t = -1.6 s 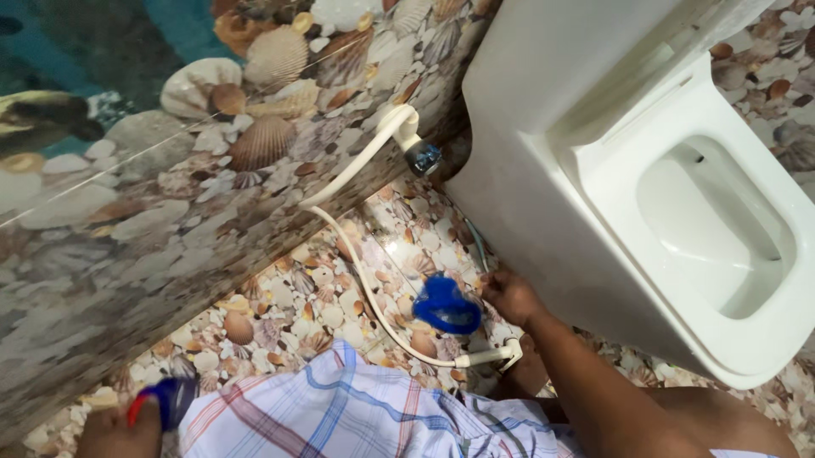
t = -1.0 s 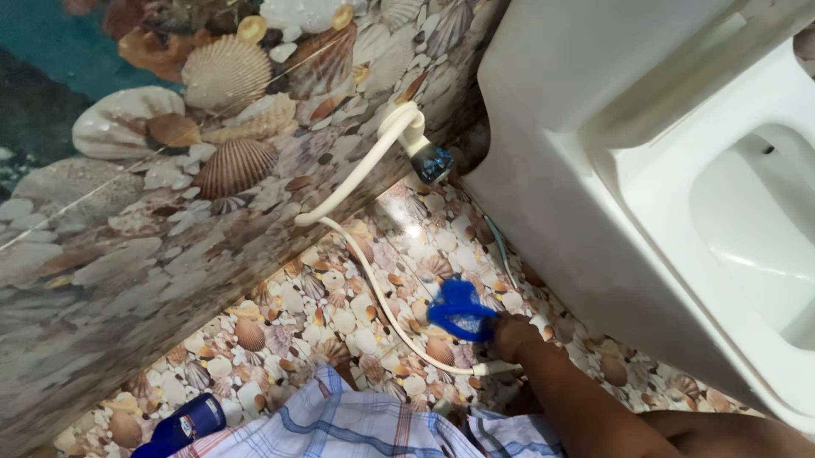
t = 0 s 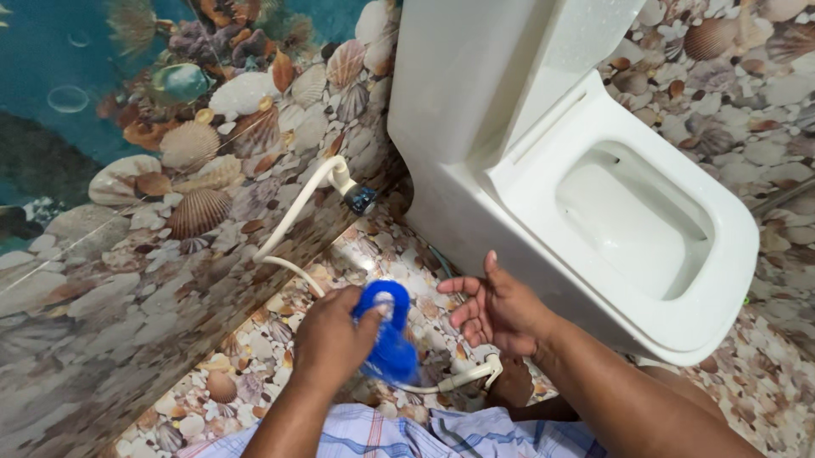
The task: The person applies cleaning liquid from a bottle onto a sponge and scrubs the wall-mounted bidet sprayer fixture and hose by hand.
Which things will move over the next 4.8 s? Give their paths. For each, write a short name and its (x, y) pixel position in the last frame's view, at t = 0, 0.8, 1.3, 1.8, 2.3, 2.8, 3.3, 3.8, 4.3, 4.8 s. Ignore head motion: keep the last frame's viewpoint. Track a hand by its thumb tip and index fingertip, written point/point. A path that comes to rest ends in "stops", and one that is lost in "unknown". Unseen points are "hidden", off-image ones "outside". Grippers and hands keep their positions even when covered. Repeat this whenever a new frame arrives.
blue scrub brush: (386, 331) (355, 239) (349, 222) (359, 226) (354, 251) (375, 245) (372, 213) (315, 238) (364, 219) (365, 230)
left hand: (382, 308)/(366, 303) (343, 233)/(338, 236) (377, 215)/(374, 191) (376, 223)/(384, 204) (351, 225)/(345, 221) (342, 221)/(350, 222) (376, 212)/(374, 205) (372, 257)/(365, 255) (362, 208)/(356, 199) (366, 211)/(367, 206)
right hand: (489, 250)/(441, 290) (479, 303)/(476, 279) (485, 304)/(474, 282) (483, 314)/(471, 292) (486, 321)/(473, 298) (482, 322)/(466, 303) (492, 331)/(473, 313) (496, 318)/(476, 296) (491, 326)/(475, 305) (496, 322)/(475, 306)

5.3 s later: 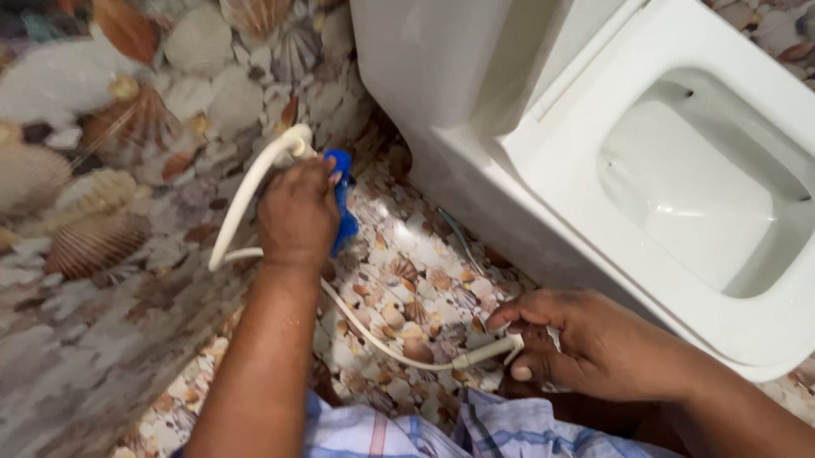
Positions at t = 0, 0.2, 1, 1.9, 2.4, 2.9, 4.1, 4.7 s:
blue scrub brush: (337, 197) (345, 182) (353, 184) (384, 210) (394, 227) (351, 173) (378, 219) (350, 163)
left hand: (336, 175)/(335, 162) (336, 174)/(336, 163) (353, 182)/(350, 171) (323, 183)/(342, 179) (339, 197)/(351, 188) (351, 169)/(341, 160) (335, 194)/(335, 192) (345, 156)/(335, 150)
right hand: (514, 369)/(492, 328) (515, 373)/(495, 329) (497, 375)/(470, 332) (480, 372)/(467, 333) (479, 367)/(464, 332) (484, 376)/(464, 337) (504, 382)/(483, 346) (501, 384)/(478, 343)

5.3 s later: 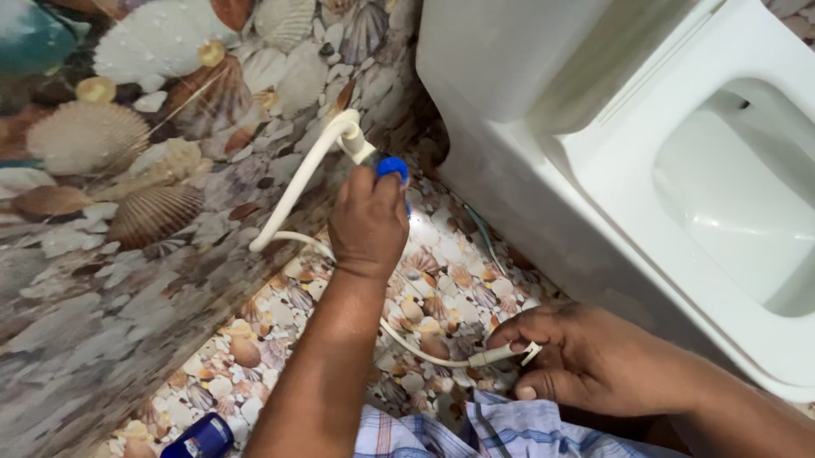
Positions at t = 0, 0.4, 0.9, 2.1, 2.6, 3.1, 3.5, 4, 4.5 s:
blue scrub brush: (392, 181) (321, 193) (305, 175) (375, 170) (372, 231) (392, 233) (407, 203) (401, 207) (373, 185)
left hand: (399, 178)/(391, 173) (397, 180)/(389, 170) (360, 214)/(367, 191) (382, 179)/(371, 164) (354, 196)/(350, 193) (356, 193)/(404, 178) (342, 152)/(375, 141) (351, 170)/(357, 161) (396, 185)/(396, 173)
right hand: (520, 396)/(494, 351) (523, 398)/(498, 353) (531, 402)/(502, 355) (538, 413)/(502, 359) (525, 411)/(495, 364) (519, 412)/(488, 363) (522, 410)/(496, 364) stops

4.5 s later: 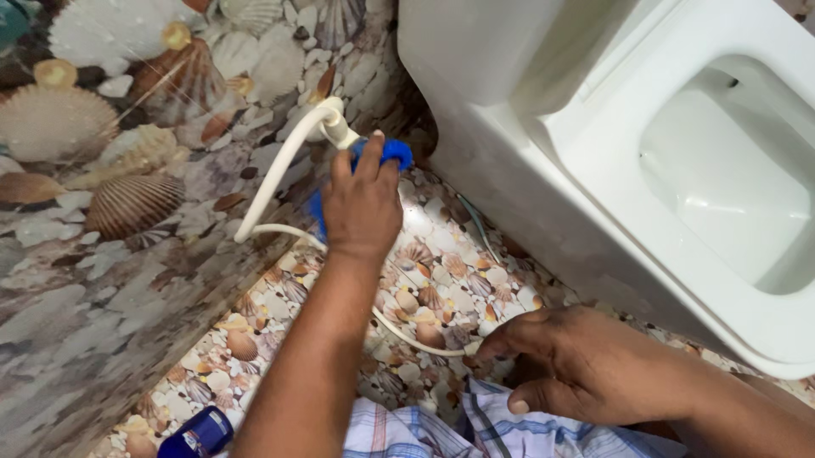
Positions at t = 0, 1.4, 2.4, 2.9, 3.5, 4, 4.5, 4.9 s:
blue scrub brush: (367, 178) (358, 165) (406, 214) (378, 233) (356, 148) (347, 171) (350, 166) (351, 149)
left hand: (390, 178)/(390, 165) (397, 156)/(388, 152) (339, 181)/(372, 165) (342, 190)/(346, 184) (354, 153)/(352, 131) (354, 166)/(348, 148) stops
right hand: (514, 404)/(488, 358) (521, 408)/(491, 358) (531, 420)/(494, 367) (516, 412)/(493, 362) (521, 422)/(491, 372) (443, 234)/(439, 246) (385, 183)/(390, 190) (383, 177)/(388, 185)

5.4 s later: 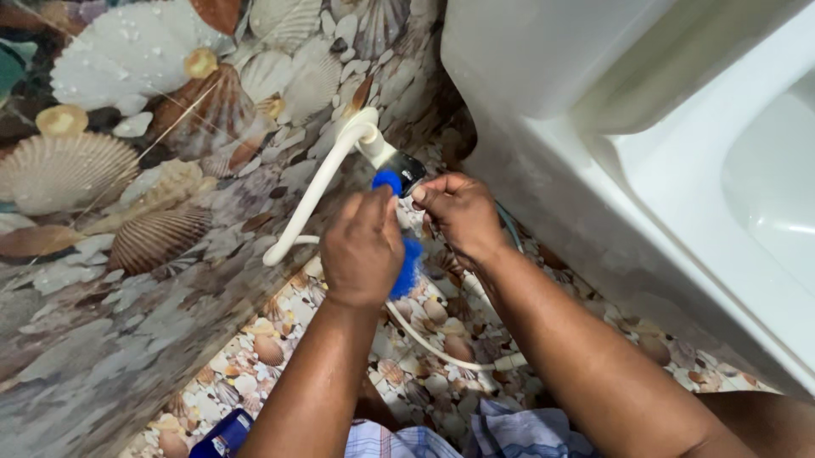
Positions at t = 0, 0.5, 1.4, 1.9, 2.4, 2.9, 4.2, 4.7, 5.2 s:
blue scrub brush: (397, 235) (386, 212) (406, 229) (392, 198) (393, 170) (431, 203) (382, 198) (409, 176) (330, 214)
left hand: (389, 199)/(383, 187) (377, 189)/(373, 183) (374, 183)/(376, 182) (398, 203)/(397, 191) (396, 193)/(395, 171) (423, 227)/(428, 205) (378, 186)/(374, 180) (404, 192)/(405, 176) (419, 173)/(411, 172)
right hand: (417, 190)/(421, 196) (419, 191)/(421, 200) (419, 194)/(422, 200) (421, 186)/(424, 192) (417, 196)/(423, 202) (429, 203)/(422, 202) (421, 196)/(424, 199) (424, 191)/(425, 193) (427, 197)/(428, 201)

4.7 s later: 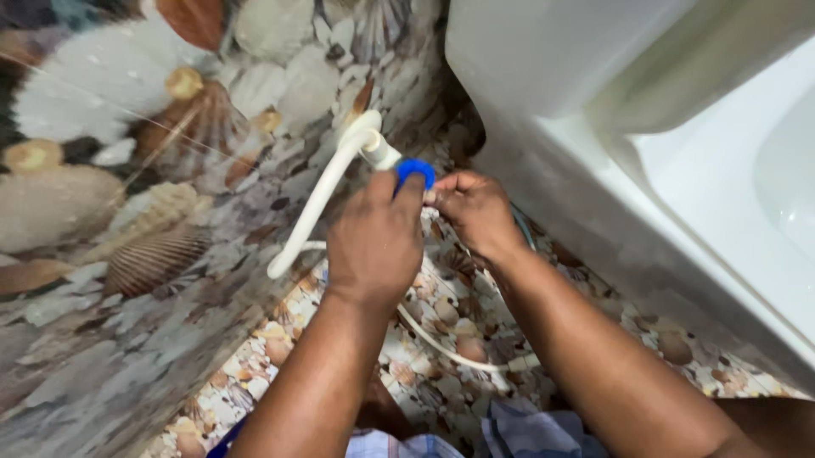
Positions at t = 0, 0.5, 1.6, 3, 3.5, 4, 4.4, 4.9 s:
blue scrub brush: (413, 181) (333, 221) (421, 245) (417, 233) (391, 170) (407, 204) (400, 171) (411, 182)
left hand: (408, 197)/(409, 181) (423, 176)/(415, 175) (375, 192)/(392, 182) (382, 195)/(387, 189) (398, 174)/(394, 163) (401, 164)/(398, 162) (407, 181)/(400, 178) (423, 200)/(414, 194)

